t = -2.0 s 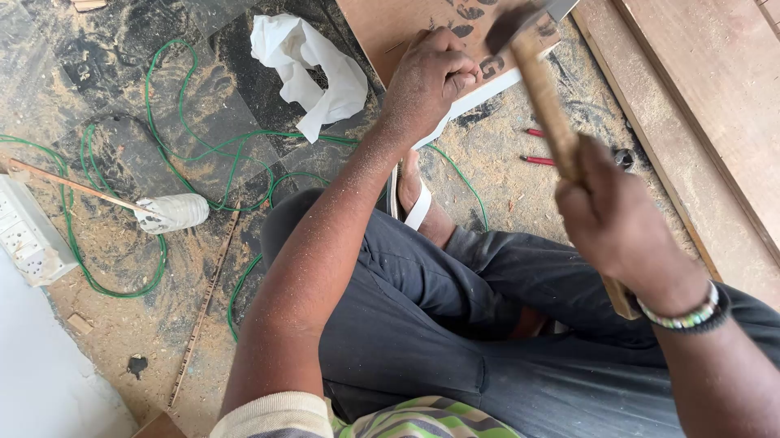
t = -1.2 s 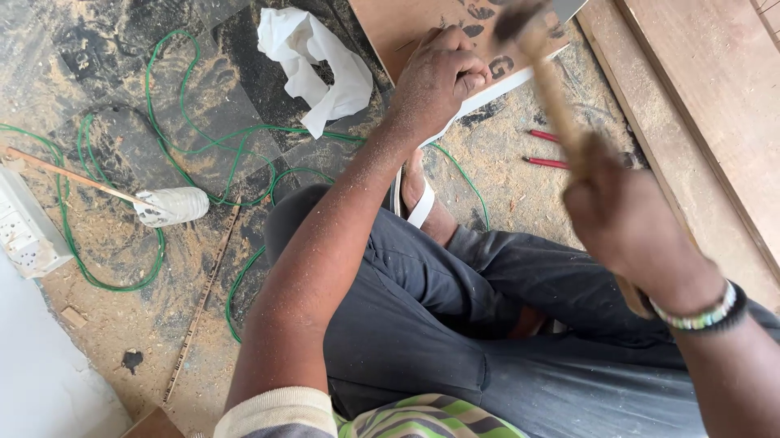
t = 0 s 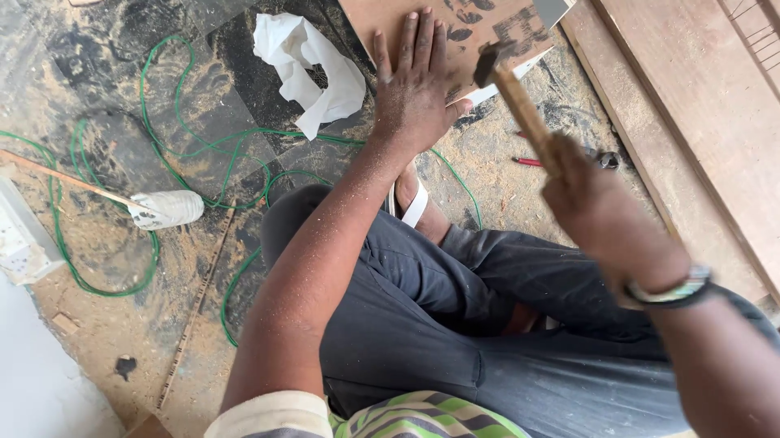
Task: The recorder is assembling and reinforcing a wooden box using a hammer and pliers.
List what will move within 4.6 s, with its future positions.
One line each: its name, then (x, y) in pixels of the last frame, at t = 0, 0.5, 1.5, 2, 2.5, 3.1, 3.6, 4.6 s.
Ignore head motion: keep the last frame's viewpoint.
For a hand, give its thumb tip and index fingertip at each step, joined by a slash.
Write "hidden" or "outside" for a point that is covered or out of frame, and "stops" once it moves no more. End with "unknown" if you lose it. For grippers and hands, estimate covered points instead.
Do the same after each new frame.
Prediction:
wooden-handled hammer: (548, 152) (584, 126) (548, 155) (588, 152) (622, 178) (608, 190) stops
plywood box with leaf print: (441, 22) (437, 22) (439, 12) outside outside outside outside outside
left hand: (469, 105)/(432, 25) (473, 107)/(434, 25) (468, 105)/(433, 19) (477, 118)/(438, 17) (428, 66)/(351, 9) (365, 69)/(361, 60) (349, 6)/(354, 10) outside
right hand: (541, 184)/(544, 154) (579, 152)/(570, 139) (544, 172)/(546, 147) (579, 179)/(572, 156) (596, 180)/(588, 159) (501, 67)/(480, 68) (503, 83)/(490, 80) (545, 38)/(500, 26)

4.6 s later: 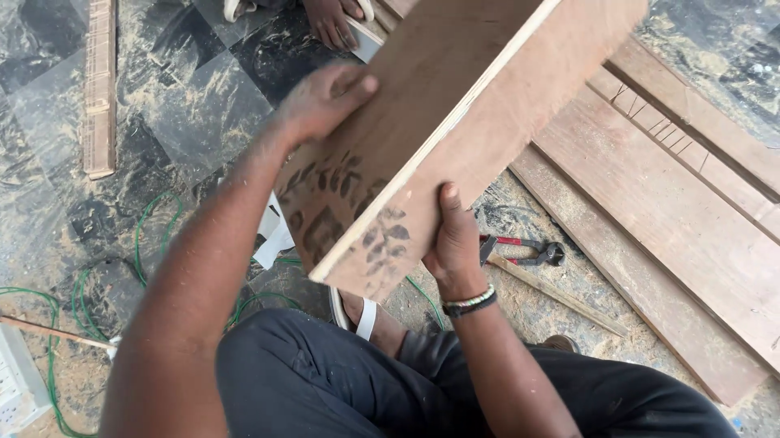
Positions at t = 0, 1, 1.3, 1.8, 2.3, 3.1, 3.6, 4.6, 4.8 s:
plywood box with leaf print: (451, 122) (433, 151) (444, 140) (417, 105) (403, 111) (380, 130) (388, 125) (372, 168) (370, 165)
white plastic bag of nails: (273, 234) (273, 234) (273, 234) (273, 234) (273, 234) (273, 234) (244, 171) (221, 266) (222, 290)
left hand: (374, 86)/(355, 71) (423, 197)/(425, 178) (441, 207)/(413, 123) (466, 126)/(429, 82) (470, 132)/(442, 100) (233, 224)/(246, 225) (296, 168)/(300, 162) (233, 288)/(202, 270) (233, 307)/(216, 300)
right hand: (452, 187)/(427, 175) (521, 167)/(483, 147) (501, 181)/(475, 156) (460, 158)/(420, 138) (457, 157)/(427, 141) (468, 138)/(437, 166) (492, 165)/(474, 183) (438, 173)/(414, 186) (439, 170)/(406, 171)

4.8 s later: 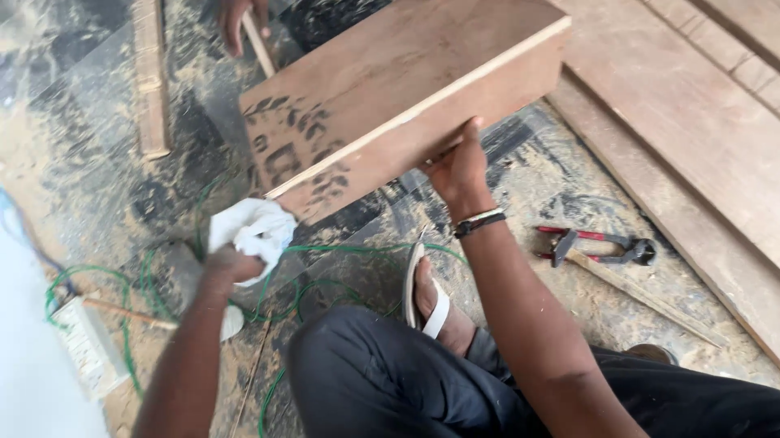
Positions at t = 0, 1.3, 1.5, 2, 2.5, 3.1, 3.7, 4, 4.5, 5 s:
wooden-handled hammer: (634, 293) (614, 257) (619, 255) (625, 235) (691, 266) (724, 292) (687, 243) (639, 212) (593, 178) (555, 107)
white plastic bag of nails: (252, 238) (256, 218) stops
left hand: (263, 259)/(247, 252) (476, 190)/(454, 204) (457, 200)/(457, 200) (483, 176)/(470, 182) (456, 210)/(447, 214) (444, 225)/(448, 219) (456, 65)/(453, 59) (469, 73)/(469, 73) (482, 79)/(478, 79) (484, 78)/(480, 77)
right hand: (476, 120)/(439, 124) (574, 245)/(572, 206) (571, 248)/(588, 223) (582, 231)/(599, 224) (595, 240)/(632, 249) (607, 250)/(638, 264) (615, 233)/(636, 238) (621, 214)/(631, 226) (604, 207)/(586, 199) (570, 128)/(573, 139)

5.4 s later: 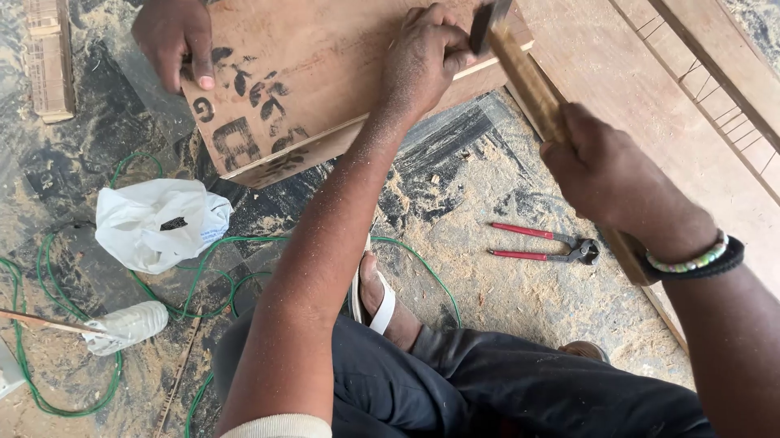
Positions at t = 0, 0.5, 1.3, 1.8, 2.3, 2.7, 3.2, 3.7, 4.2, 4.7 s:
wooden-handled hammer: (563, 140) (569, 135) (612, 239) (588, 236) (566, 131) (585, 111) (558, 144) (548, 116) (568, 84) (607, 129)
left hand: (476, 57)/(465, 52) (476, 57)/(466, 53) (455, 66)/outside (453, 74)/(416, 5) (457, 71)/outside (463, 72)/outside (461, 51)/(454, 46) (474, 43)/(471, 42) (473, 46)/(466, 42) (476, 54)/(463, 38)
right hand: (550, 140)/(557, 156) (551, 134)/(560, 150) (602, 240)/(606, 266) (575, 232)/(565, 235) (551, 132)/(558, 152) (576, 116)/(567, 125) (548, 153)/(551, 169) (534, 121)/(538, 133) (547, 97)/(546, 108) (601, 132)/(598, 150)

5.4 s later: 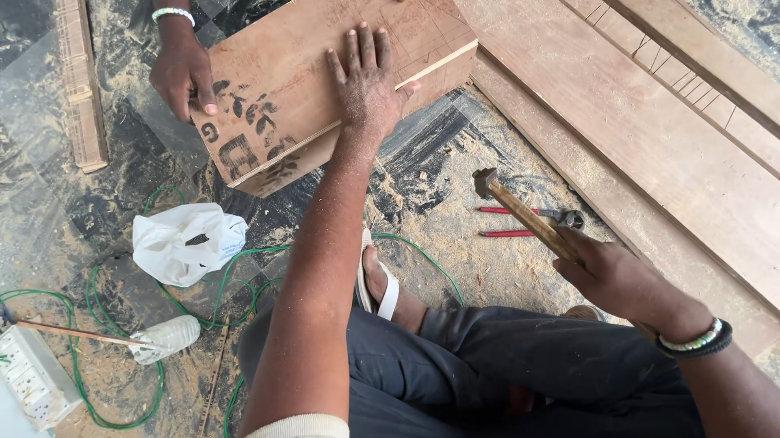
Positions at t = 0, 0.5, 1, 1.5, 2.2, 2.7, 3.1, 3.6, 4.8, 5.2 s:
wooden-handled hammer: (561, 246) (549, 219) (512, 130) (503, 118) (527, 80) (511, 71) (508, 82) (481, 110) (471, 124) (486, 107)
left hand: (419, 82)/(378, 26) (423, 70)/(380, 19) (440, 86)/(390, 35) (435, 84)/(391, 35) (435, 77)/(394, 35) (433, 74)/(393, 33) (433, 75)/(391, 35) (433, 74)/(394, 37) (426, 75)/(388, 39) (419, 78)/(383, 41)
right hand: (551, 265)/(546, 224) (534, 218)/(541, 233) (502, 144)/(506, 145) (494, 128)/(500, 143) (500, 77)/(501, 76) (491, 79)/(490, 57) (489, 93)/(492, 78) (485, 121)/(490, 99) (465, 138)/(475, 116) (477, 125)/(480, 105)

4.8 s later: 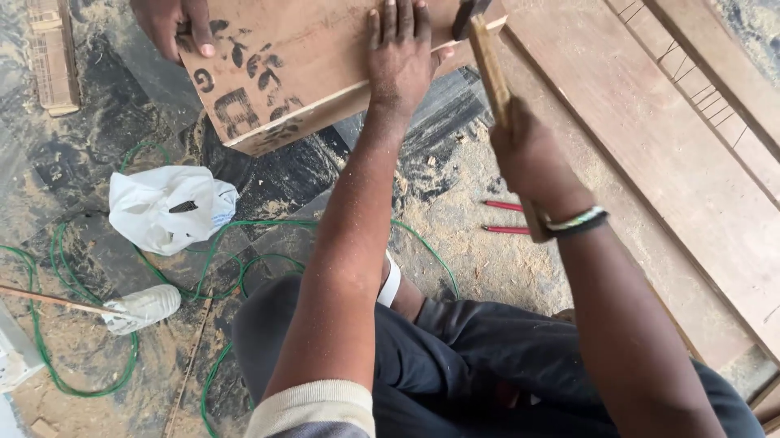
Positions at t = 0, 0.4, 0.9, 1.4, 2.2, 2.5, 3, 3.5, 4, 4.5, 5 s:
wooden-handled hammer: (503, 116) (527, 100) (503, 116) (555, 150) (542, 249) (552, 226) (539, 246) (527, 242) (526, 237) (527, 234) (545, 214)
white plastic bag of nails: (172, 208) (172, 208) (172, 208) (172, 208) (172, 208) (172, 208) (113, 242) (113, 204) (91, 213) (101, 212) (109, 196)
left hand: (454, 51)/(417, 1) (446, 53)/(412, 3) (449, 56)/(414, 3) (447, 62)/(411, 9) (212, 119)/(149, 84) (179, 164)/(180, 163) (165, 225)/(166, 220) (142, 190)/(142, 191) (130, 196)/(109, 205) (148, 195)/(148, 191) (139, 176)/(144, 178)
right hand: (495, 131)/(509, 108) (515, 119)/(519, 97) (508, 112)/(517, 115) (543, 167)/(552, 177) (533, 267)/(531, 239) (553, 248)/(555, 221) (539, 263)/(539, 244) (521, 259)/(523, 245) (522, 252)/(529, 244) (529, 253)/(534, 239) (538, 231)/(541, 221)

